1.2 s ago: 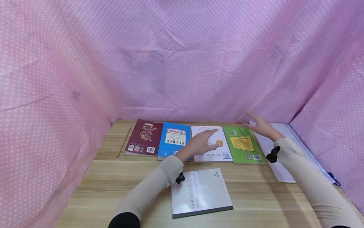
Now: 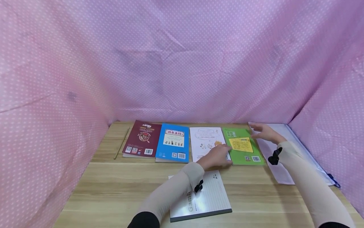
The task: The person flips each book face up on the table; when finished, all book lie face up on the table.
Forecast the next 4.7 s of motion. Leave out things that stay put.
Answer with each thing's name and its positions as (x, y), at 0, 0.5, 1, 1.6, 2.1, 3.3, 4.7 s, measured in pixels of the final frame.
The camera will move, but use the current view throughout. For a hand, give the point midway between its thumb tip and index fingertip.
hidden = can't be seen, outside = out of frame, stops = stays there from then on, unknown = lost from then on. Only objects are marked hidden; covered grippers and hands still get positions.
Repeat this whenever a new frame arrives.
right hand: (250, 130) (248, 133) (248, 134) (248, 135) (249, 135) (249, 132) (250, 120)

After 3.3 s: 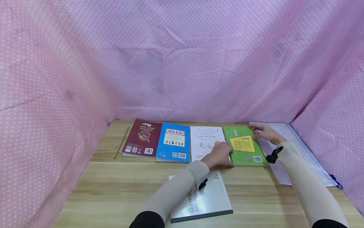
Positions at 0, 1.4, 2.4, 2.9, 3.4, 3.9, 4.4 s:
green book: (245, 146) (245, 141) (242, 138) (241, 138) (242, 138) (241, 139) (238, 139)
left hand: (234, 162) (234, 163) (237, 157) (239, 155) (242, 156) (244, 147) (242, 139)
right hand: (251, 132) (252, 120) (246, 115) (246, 114) (245, 116) (244, 116) (239, 117)

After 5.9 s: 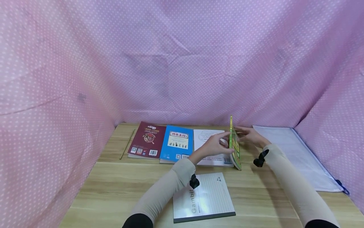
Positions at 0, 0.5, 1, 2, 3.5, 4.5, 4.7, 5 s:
green book: (234, 143) (233, 143) (232, 144) (239, 148) (247, 150) stops
left hand: (233, 142) (230, 143) (228, 144) (229, 153) (235, 158) stops
right hand: (235, 134) (234, 135) (234, 135) (243, 138) (251, 138) stops

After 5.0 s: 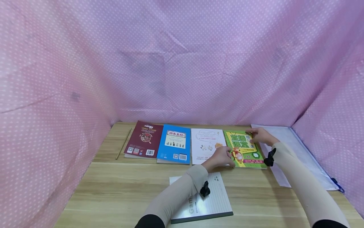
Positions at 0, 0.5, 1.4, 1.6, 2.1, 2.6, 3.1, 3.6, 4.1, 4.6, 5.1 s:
left hand: (234, 159) (233, 157) (204, 150) (200, 152) (195, 156) (195, 157) (195, 157) (195, 157) (195, 157) (194, 160) (194, 157)
right hand: (248, 137) (247, 135) (232, 131) (230, 132) (224, 133) (222, 134) (221, 134) (221, 134) (221, 134) (221, 133) (223, 131)

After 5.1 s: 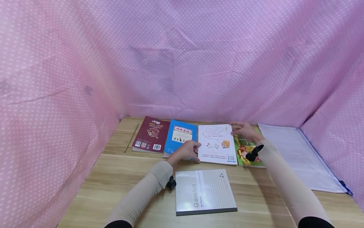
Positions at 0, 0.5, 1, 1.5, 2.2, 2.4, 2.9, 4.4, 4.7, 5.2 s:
white book with orange cartoon: (217, 144) (217, 143) (218, 142) (219, 140) (221, 138) (220, 138) (218, 136) (213, 135) (211, 135) (208, 135)
left hand: (200, 154) (200, 156) (197, 158) (203, 159) (207, 157) (207, 157) (207, 157) (211, 146) (213, 138) (210, 135)
right hand: (230, 129) (231, 126) (232, 123) (231, 119) (227, 113) (226, 113) (223, 111) (215, 109) (213, 108) (211, 108)

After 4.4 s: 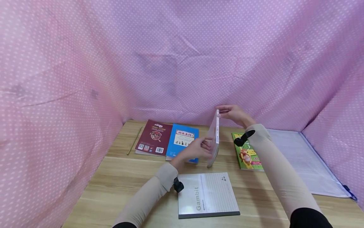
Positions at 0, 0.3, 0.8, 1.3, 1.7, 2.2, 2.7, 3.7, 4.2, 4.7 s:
white book with orange cartoon: (214, 137) (213, 138) (210, 137) (207, 137) (206, 138) (204, 138) (201, 138) (201, 140) (204, 141) (209, 143)
left hand: (213, 148) (214, 140) (212, 138) (207, 138) (205, 135) (199, 136) (194, 138) (191, 140) (194, 142) (197, 144)
right hand: (216, 112) (215, 111) (212, 111) (209, 117) (208, 122) (205, 127) (205, 132) (205, 133) (210, 134) (217, 134)

